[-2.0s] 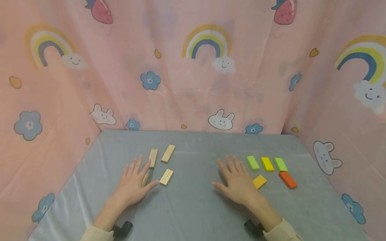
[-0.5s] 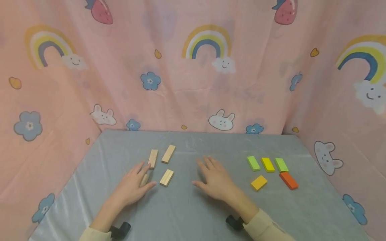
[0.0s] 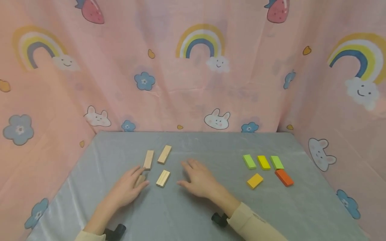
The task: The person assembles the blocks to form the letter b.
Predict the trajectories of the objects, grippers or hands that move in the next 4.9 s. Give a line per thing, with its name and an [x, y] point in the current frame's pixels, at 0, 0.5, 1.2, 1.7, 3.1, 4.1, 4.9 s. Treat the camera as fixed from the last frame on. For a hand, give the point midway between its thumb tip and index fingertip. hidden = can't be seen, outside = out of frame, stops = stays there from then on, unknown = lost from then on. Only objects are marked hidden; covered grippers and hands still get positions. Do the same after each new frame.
striped wooden block: [163, 178] [163, 178] [163, 178] [165, 178] [189, 175] [197, 186] [197, 187]
left hand: [153, 173] [152, 175] [150, 179] [150, 181] [150, 181] [150, 181] [157, 178]
right hand: [186, 171] [177, 172] [168, 177] [170, 178] [194, 174] [202, 185] [204, 187]

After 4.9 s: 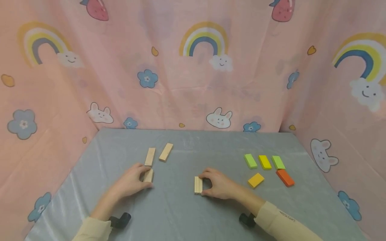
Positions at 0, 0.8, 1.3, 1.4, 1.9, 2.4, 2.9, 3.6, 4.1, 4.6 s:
striped wooden block: [198, 185] [196, 188] [196, 188] [196, 188] [195, 188] [195, 188] [196, 188] [195, 188] [195, 190] [195, 193]
plain wooden block: [148, 177] [172, 170] [182, 167] [184, 167] [191, 167] [192, 170] [193, 170] [194, 172] [194, 173] [195, 176]
left hand: [159, 175] [181, 169] [192, 167] [193, 166] [200, 166] [202, 168] [199, 167] [200, 169] stops

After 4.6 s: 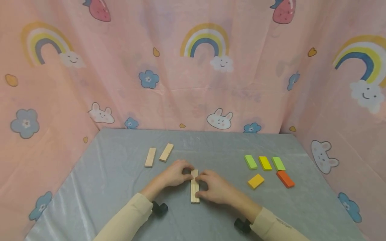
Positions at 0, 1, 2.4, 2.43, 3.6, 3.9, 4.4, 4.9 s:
plain wooden block: [166, 152] [166, 152] [170, 153] [170, 154] [181, 154] [186, 156] [193, 158] [194, 161]
left hand: [200, 172] [187, 158] [178, 152] [177, 152] [188, 154] [194, 155] [201, 158] [201, 159]

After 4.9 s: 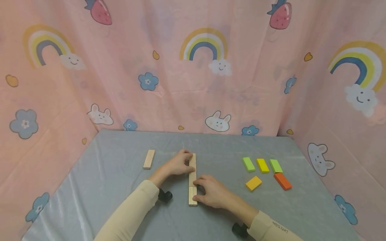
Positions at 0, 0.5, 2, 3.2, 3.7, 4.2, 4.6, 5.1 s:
plain wooden block: [149, 159] [149, 159] [149, 159] [150, 158] [150, 158] [151, 158] [156, 158] [167, 155]
left hand: [200, 161] [200, 161] [195, 161] [157, 154] [158, 158] [159, 158] [164, 158] [175, 154]

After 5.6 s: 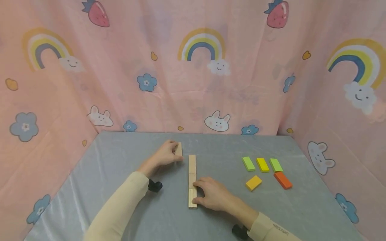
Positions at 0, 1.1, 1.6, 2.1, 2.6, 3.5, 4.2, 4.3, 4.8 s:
plain wooden block: [179, 151] [191, 145] stops
left hand: [187, 150] [198, 143] [199, 145] [198, 145] [199, 146] [198, 146] [199, 147] [199, 148] [199, 155]
right hand: [198, 192] [198, 193] [198, 193] [198, 193] [198, 193] [198, 193] [198, 193] [198, 193] [206, 191]

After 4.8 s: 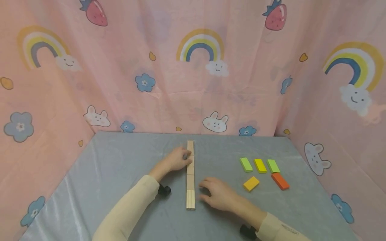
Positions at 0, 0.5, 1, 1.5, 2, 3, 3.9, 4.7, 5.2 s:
yellow-orange block: [251, 183] [251, 183] [251, 183] [250, 184] [250, 183] [242, 179] [216, 167] [203, 165] [201, 167]
left hand: [197, 155] [197, 162] [197, 169] [197, 172] stops
right hand: [204, 192] [221, 191] [242, 183] [253, 179] [254, 181] [246, 179] [221, 167] [208, 164] [206, 167]

